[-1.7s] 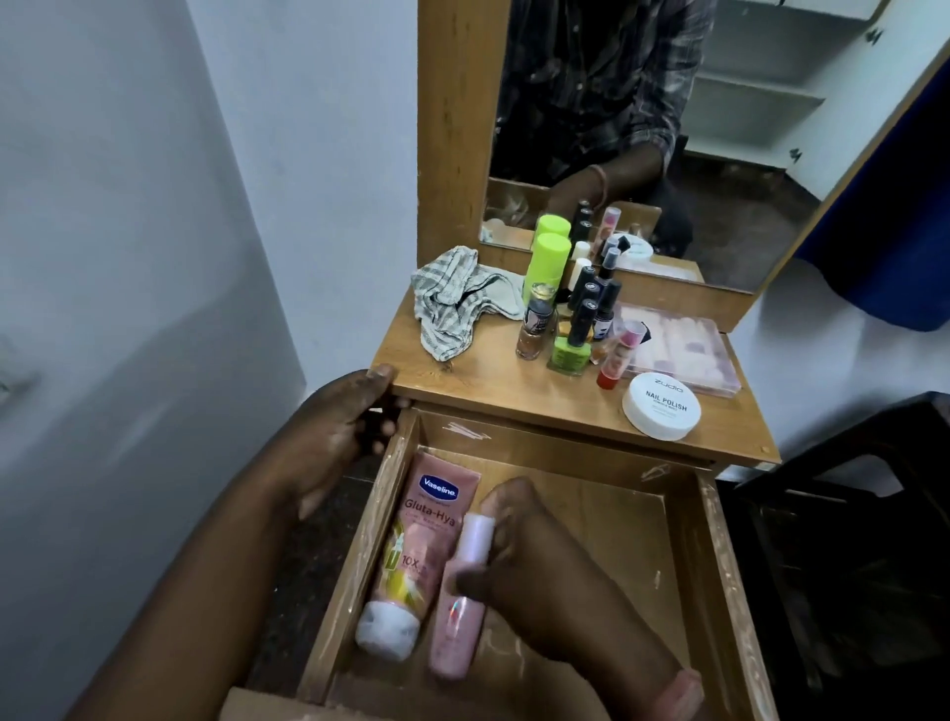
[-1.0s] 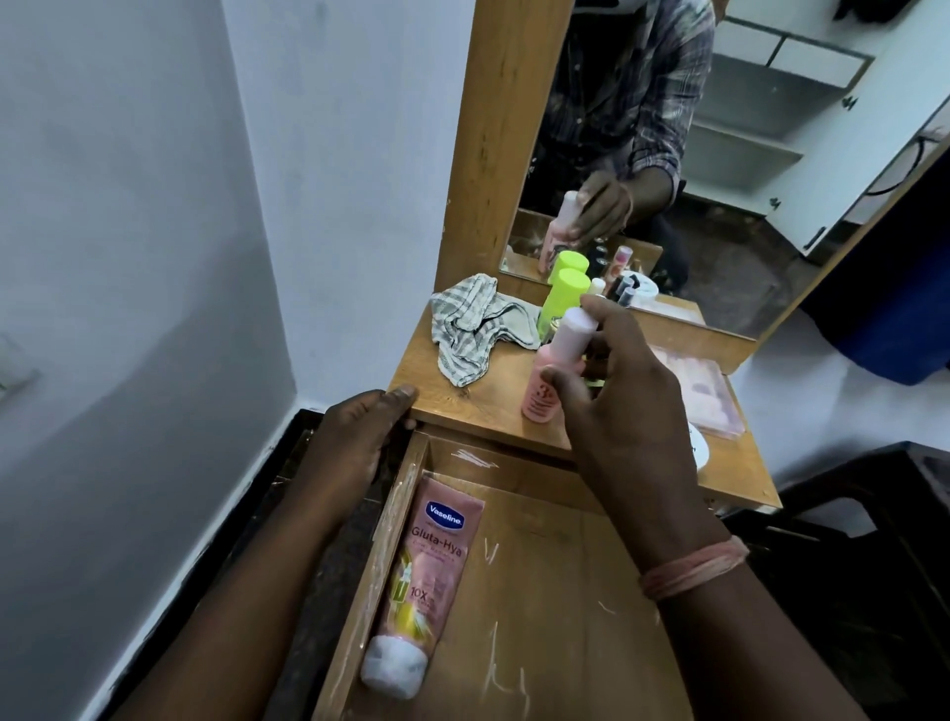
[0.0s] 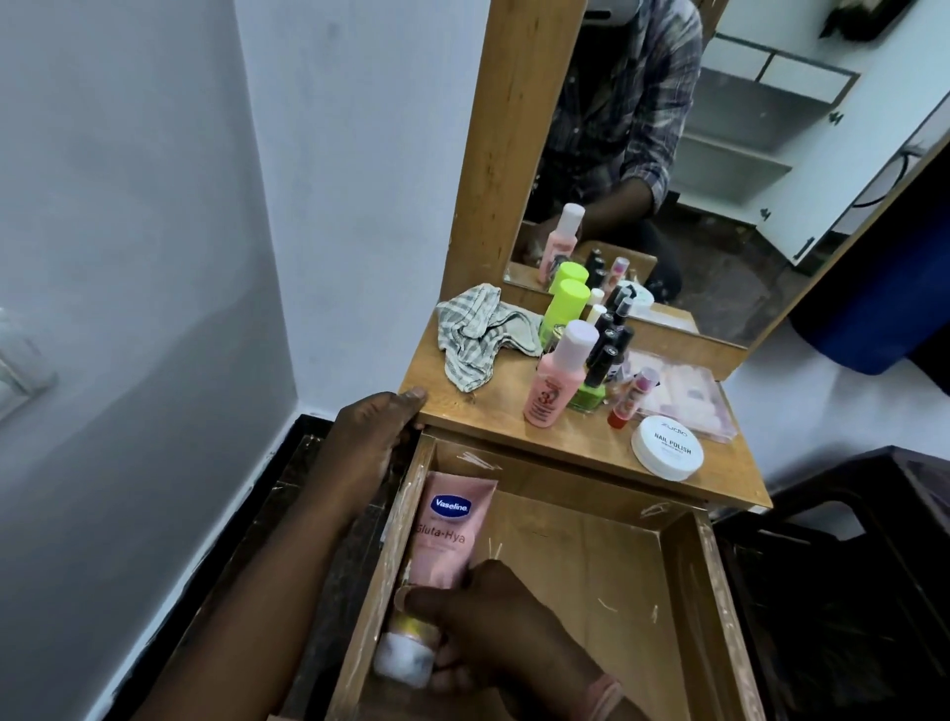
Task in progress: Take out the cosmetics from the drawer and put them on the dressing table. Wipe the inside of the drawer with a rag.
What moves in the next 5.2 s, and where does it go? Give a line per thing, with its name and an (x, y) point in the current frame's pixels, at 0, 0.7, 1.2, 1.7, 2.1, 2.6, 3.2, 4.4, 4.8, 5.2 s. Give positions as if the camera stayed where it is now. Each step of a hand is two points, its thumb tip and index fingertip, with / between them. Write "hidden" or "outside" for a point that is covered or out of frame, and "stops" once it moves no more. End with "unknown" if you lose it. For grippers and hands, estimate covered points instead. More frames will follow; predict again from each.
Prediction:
pink Vaseline lotion tube: (436, 568) (502, 318) (476, 319) (548, 340) (485, 308) (486, 296) stops
white checkered rag: (478, 333) (478, 333) (478, 333) (489, 326) (432, 332) (433, 324) (431, 452) (400, 698) (367, 718) outside
left hand: (423, 387)/(418, 429) (419, 383)/(424, 427) (394, 376)/(422, 409) (483, 342)/(485, 300) (434, 352)/(416, 342) (426, 348)/(413, 347) (427, 496)/(410, 505) outside outside/(310, 718) outside
right hand: (397, 606)/(418, 594) (452, 362)/(494, 323) (429, 364)/(472, 331) (482, 390)/(534, 347) (464, 352)/(494, 326) (456, 341)/(508, 316) (462, 505)/(503, 435) outside outside outside

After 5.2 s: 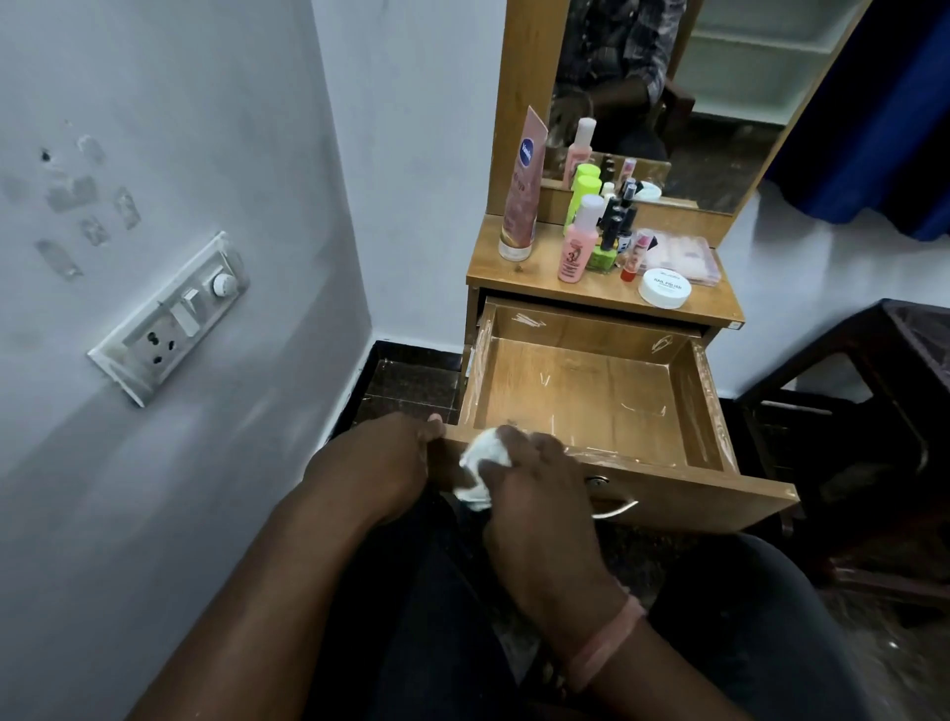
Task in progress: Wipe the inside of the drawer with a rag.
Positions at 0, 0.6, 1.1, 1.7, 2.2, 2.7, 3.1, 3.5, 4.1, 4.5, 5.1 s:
white checkered rag: (482, 465) (557, 467) (619, 470) (714, 484) (726, 489) (772, 425) (712, 432) (699, 379) (690, 345) (706, 389) (708, 386)
left hand: (428, 435)/(458, 422) (430, 452)/(449, 405) (482, 477)/(505, 424) (498, 482)/(536, 410) (501, 479)/(537, 413) (527, 439)/(524, 432) (603, 394)/(584, 415) (589, 402)/(581, 415) (590, 401)/(583, 419) (588, 403)/(583, 423) (588, 410)/(577, 424)
right hand: (494, 499)/(479, 469) (573, 516)/(572, 465) (620, 514)/(622, 461) (703, 517)/(704, 474) (730, 529)/(731, 495) (749, 437)/(772, 452) (705, 434)/(732, 439) (699, 396)/(701, 386) (711, 359)/(700, 347) (724, 409)/(719, 374) (705, 408)/(706, 390)

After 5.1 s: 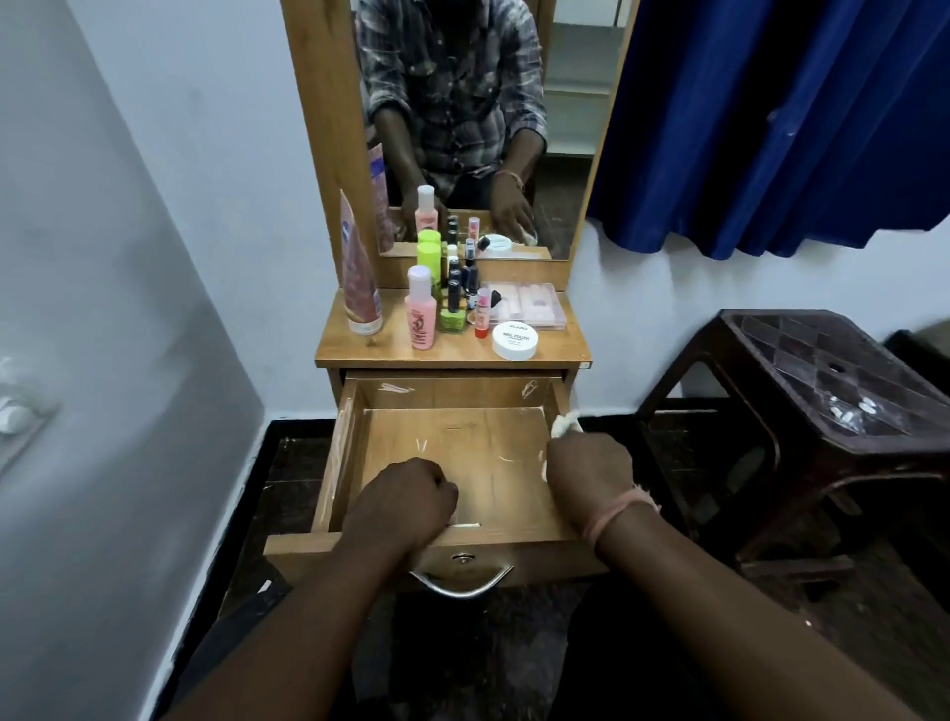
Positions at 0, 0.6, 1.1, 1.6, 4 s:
white checkered rag: (563, 431) (320, 488) (331, 409) (318, 423) (379, 399)
left hand: (450, 481)/(446, 495) (249, 471)/(262, 464) (268, 483)/(281, 476) (283, 491)/(295, 478) (337, 453)/(330, 406)
right hand: (568, 452)/(570, 431) (349, 501)/(335, 506) (354, 407)/(349, 400) (354, 425)/(333, 388) (383, 393)/(384, 396)

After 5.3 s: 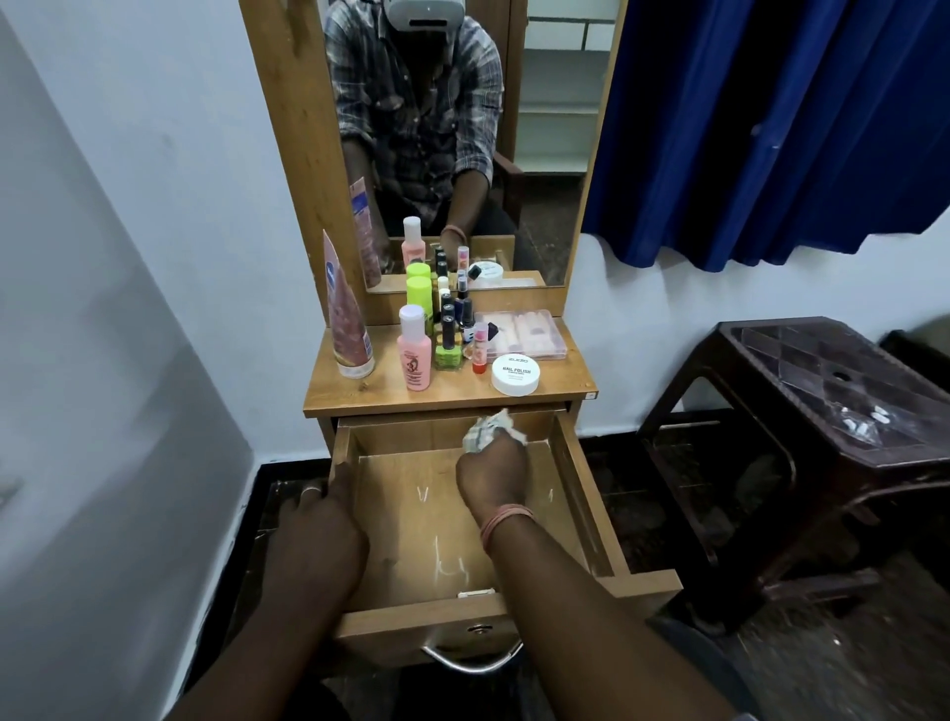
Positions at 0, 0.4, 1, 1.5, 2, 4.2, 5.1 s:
white checkered rag: (490, 433) (385, 500) (408, 513) (531, 483) (494, 457) (523, 572) (372, 589)
right hand: (477, 451)/(482, 434) (391, 518)/(392, 510) (416, 525)/(406, 514) (510, 519)/(515, 515) (509, 472)/(501, 462) (523, 565)/(497, 562) (378, 583)/(388, 586)

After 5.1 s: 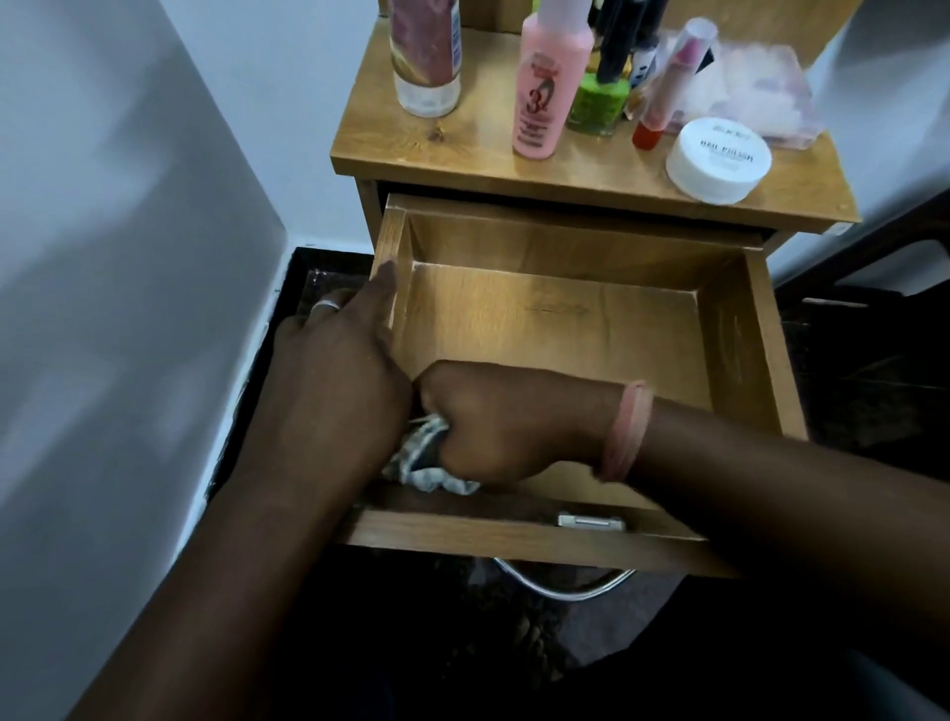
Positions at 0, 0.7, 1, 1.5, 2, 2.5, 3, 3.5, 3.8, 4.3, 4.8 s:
white checkered rag: (423, 459) (463, 477) (603, 483) (701, 504) (732, 480) (539, 534) outside (806, 528) (363, 526) (421, 301) (433, 302)
left hand: (378, 340)/(392, 258) (369, 335)/(397, 255) (368, 343)/(394, 264) (369, 350)/(389, 254) (332, 412)/(360, 372) (300, 534)/(328, 530) (311, 566)/(310, 563) (293, 536)/(294, 554) (283, 499)/(266, 501) (274, 505)/(271, 533) (318, 503)/(309, 539)
right hand: (432, 450)/(447, 464) (483, 471)/(439, 485) (619, 458)/(570, 481) (732, 514)/(718, 500) (768, 552)/(725, 467) (544, 621)/(512, 533) (939, 653)/(909, 584) (816, 580)/(775, 538) (366, 548)/(355, 501) (429, 311)/(413, 291) (428, 288)/(414, 286)

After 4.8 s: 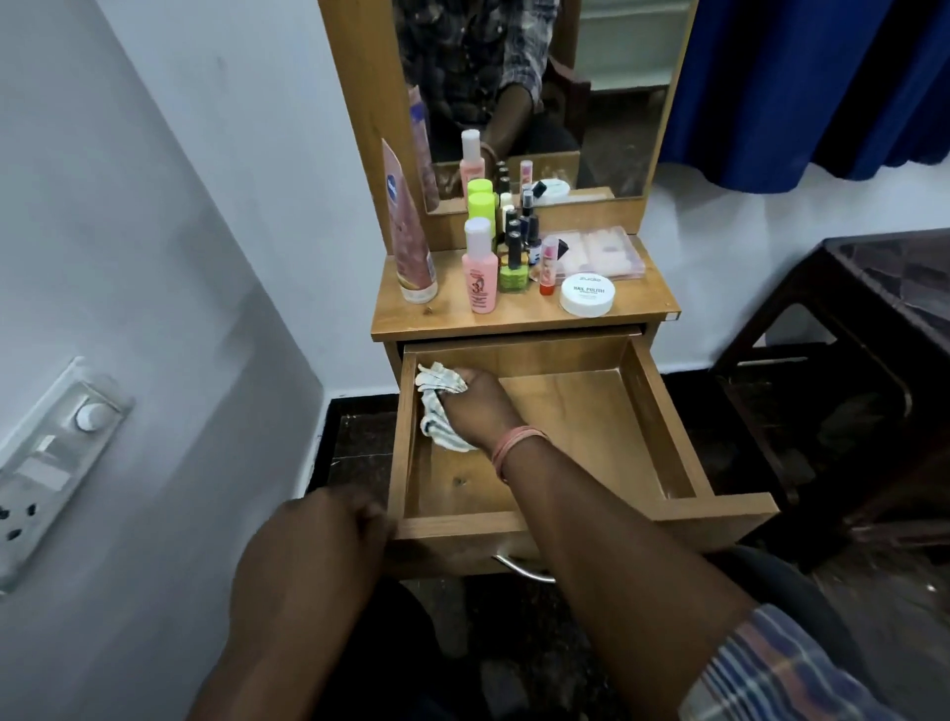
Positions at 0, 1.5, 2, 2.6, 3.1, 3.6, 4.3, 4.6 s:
white checkered rag: (439, 404) (445, 481) (437, 477) (440, 457) (548, 453) (610, 353) (603, 358) hidden
left hand: (389, 516)/(386, 536) (396, 428)/(404, 423) (390, 434)/(402, 422) (397, 418)/(404, 417) (399, 424)/(401, 419) (401, 431)/(400, 421) (397, 437)/(400, 427) (398, 438)/(402, 427)
right hand: (435, 396)/(427, 397) (437, 459)/(450, 457) (433, 438)/(440, 448) (436, 439)/(441, 440) (558, 456)/(558, 443) (605, 389)/(618, 378) (585, 383)/(593, 372) (595, 442)/(601, 432)

